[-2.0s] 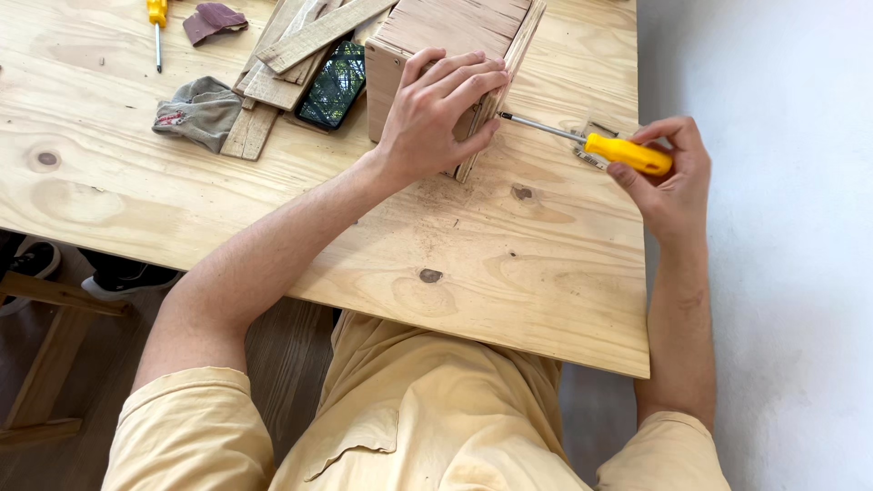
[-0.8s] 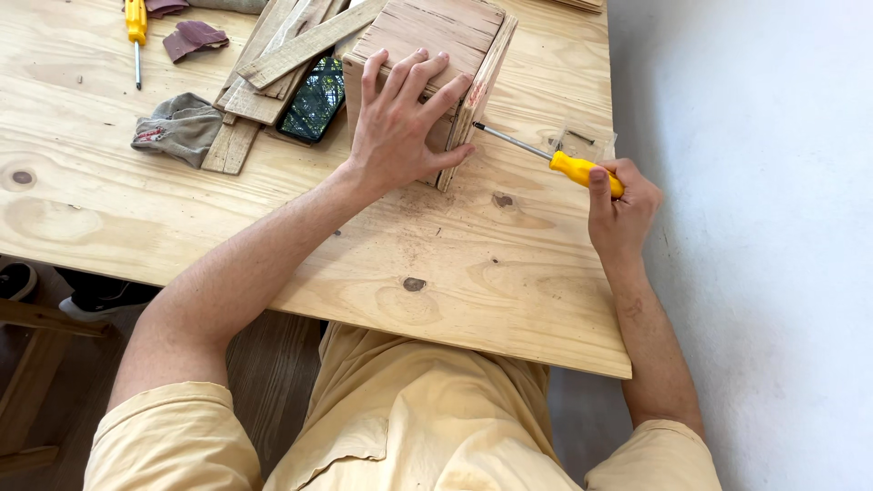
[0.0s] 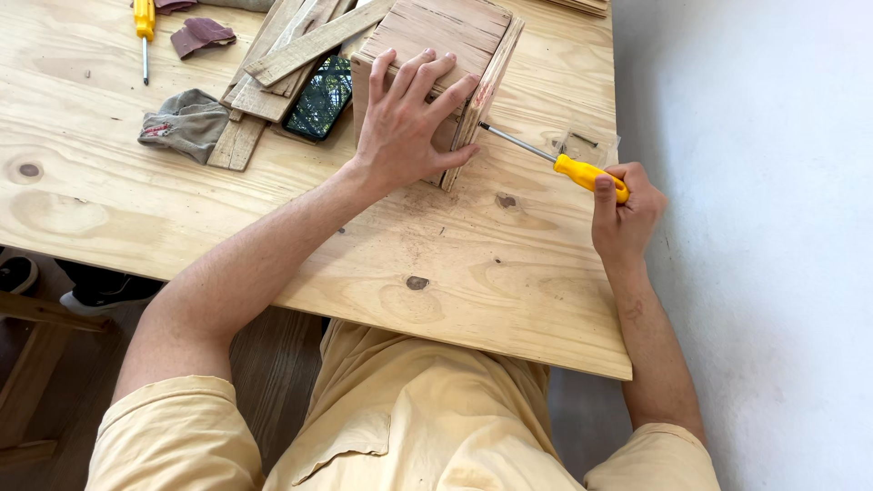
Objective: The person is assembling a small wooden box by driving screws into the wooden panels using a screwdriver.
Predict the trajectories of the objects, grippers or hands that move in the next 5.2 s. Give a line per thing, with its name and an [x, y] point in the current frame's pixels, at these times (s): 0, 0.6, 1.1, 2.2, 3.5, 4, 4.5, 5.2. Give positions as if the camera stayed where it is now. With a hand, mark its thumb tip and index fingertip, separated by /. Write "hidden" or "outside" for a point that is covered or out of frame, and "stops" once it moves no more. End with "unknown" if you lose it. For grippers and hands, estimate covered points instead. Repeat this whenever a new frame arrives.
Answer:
wooden box: [436, 86] [435, 86] [434, 85] [434, 85] [436, 82] [436, 77] [452, 86] [454, 87]
yellow screwdriver: [565, 165] [568, 162] [562, 168] [561, 169] [560, 188] [561, 197] stops
left hand: [480, 148]/[472, 80] [479, 149]/[471, 80] [479, 150]/[471, 80] [479, 149]/[472, 79] [457, 34]/[410, 6] [422, 54]/[372, 5] [412, 99]/[376, 60] [417, 114]/[385, 84]
right hand: [606, 174]/[601, 185] [595, 183]/[608, 172] [596, 189]/[603, 175] [592, 195]/[602, 178] [585, 189]/[581, 190] [567, 190]/[568, 176] [528, 114]/[516, 113] [491, 147]/[522, 95]

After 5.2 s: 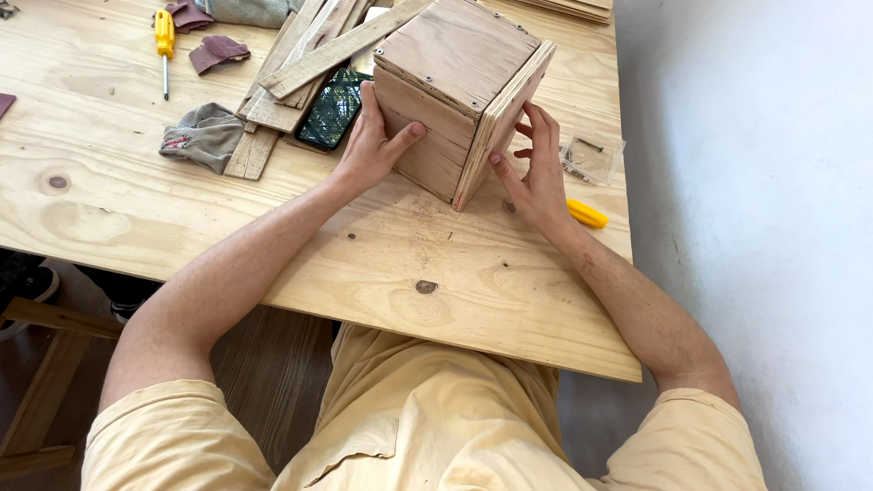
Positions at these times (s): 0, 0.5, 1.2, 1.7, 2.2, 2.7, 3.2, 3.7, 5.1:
wooden box: [458, 95] [461, 96] [456, 92] [454, 85] [454, 80] [449, 85] [445, 91] [449, 99] [470, 146]
left hand: [422, 122]/[391, 94] [403, 83]/[392, 78] [361, 58]/[396, 46] [366, 107]/[388, 81] [367, 112]/[385, 92] [394, 98]/[384, 74] [426, 118]/[380, 80] [431, 132]/[381, 89] [363, 96]/[382, 130]
right hand: [495, 152]/[525, 102] [490, 155]/[529, 97] [463, 178]/[500, 122] [472, 174]/[496, 134] [476, 172]/[493, 141] [475, 179]/[486, 154] [476, 175]/[485, 161] [462, 192]/[492, 146] [563, 141]/[531, 112]

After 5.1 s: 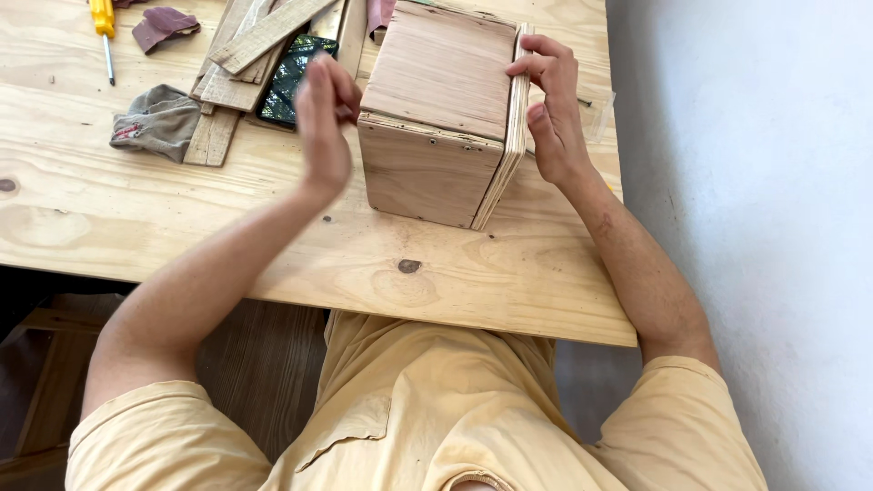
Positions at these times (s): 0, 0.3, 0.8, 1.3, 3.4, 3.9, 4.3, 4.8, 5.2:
bundle of thin wooden slats: [251, 52] [251, 52] [269, 26] [256, 19] hidden hidden hidden hidden hidden
left hand: [318, 68]/[347, 104] [327, 28]/[276, 18] [314, 23]/outside [282, 39]/[226, 16] unknown

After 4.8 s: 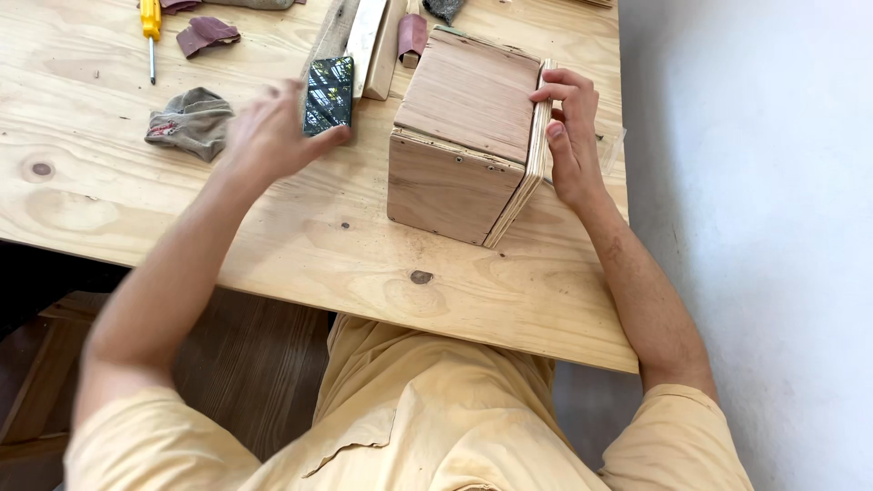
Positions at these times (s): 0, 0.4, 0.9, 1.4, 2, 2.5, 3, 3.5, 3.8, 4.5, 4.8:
wooden box: [469, 136] [468, 132] [470, 133] [471, 133] [471, 129] [452, 110] [458, 99] [453, 99] [452, 98] [444, 108] [440, 108]
yellow screwdriver: [584, 197] [584, 197] [584, 197] [584, 197] [584, 197] [584, 197] [584, 197] [584, 197] [584, 197] [584, 197] [564, 194]
black smartphone: [329, 95] [333, 81] [199, 103] [190, 116] stops
small metal screw: hidden hidden hidden hidden hidden hidden hidden [597, 116] [496, 138] [493, 151] [497, 152]
left hand: [349, 132]/[290, 88] [354, 127]/[301, 82] [229, 141]/[142, 94] [272, 113]/[203, 77] [505, 208]/[497, 142] [471, 177]/[466, 102] [457, 162]/[427, 65] [448, 163]/[424, 66] [468, 164]/[428, 70] [489, 170]/[441, 91] [498, 170]/[496, 116]
right hand: [557, 119]/[530, 100] [560, 118]/[534, 96] [560, 116]/[534, 96] [560, 116]/[534, 96] [521, 172]/[528, 100] [632, 91]/[624, 74] [569, 142]/[571, 141] [588, 114]/[577, 114] [504, 144]/[497, 130] [498, 153]/[519, 140] [572, 211]/[587, 196]

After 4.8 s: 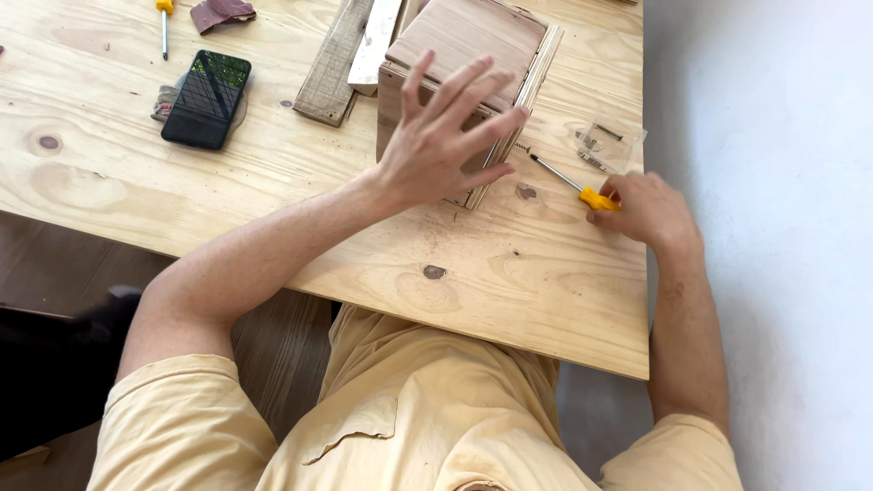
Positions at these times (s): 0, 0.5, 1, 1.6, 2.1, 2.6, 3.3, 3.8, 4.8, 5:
yellow screwdriver: [588, 195] [629, 191] [643, 188] [639, 193] [624, 184] [626, 171] [620, 177] [615, 178] [623, 178] [626, 177]
left hand: [522, 166]/[525, 110] [520, 139]/[515, 143] [522, 147]/[514, 143] [518, 147]/[528, 133] [509, 157]/[510, 91] stops
right hand: [589, 211]/[605, 197] [635, 202]/[639, 183] [619, 205]/[628, 181] [618, 204]/[623, 183] [628, 192]/[628, 177] [643, 187]/[654, 166] [624, 193]/[638, 184] [635, 182]/[626, 195] [634, 190]/[636, 192] [620, 198]/[640, 188]

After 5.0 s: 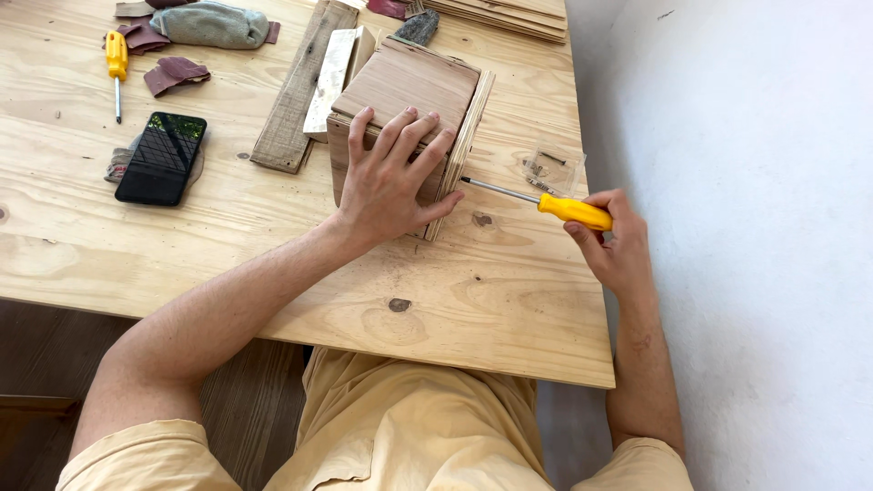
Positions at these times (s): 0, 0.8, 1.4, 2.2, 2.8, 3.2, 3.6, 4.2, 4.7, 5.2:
wooden box: [409, 136] [410, 133] [419, 125] [414, 124] [426, 132] stops
yellow screwdriver: [548, 203] [548, 226] [548, 230] [548, 230] [548, 230] [548, 230] [540, 225] [536, 234] stops
small metal screw: hidden hidden hidden [552, 153] [471, 212] [463, 211] stops
left hand: [461, 188]/[454, 131] [465, 189]/[451, 130] [410, 137]/[385, 100] [406, 134]/[352, 74] [440, 138]/[390, 84] [440, 142]/[388, 87] [428, 148]/[385, 93] stops
right hand: [568, 219]/[585, 208] [560, 236]/[565, 226] [554, 172]/[539, 171] [559, 160]/[555, 161] [482, 216]/[475, 214] [469, 216]/[469, 214] [551, 236]/[556, 225] [550, 236]/[548, 231] stops

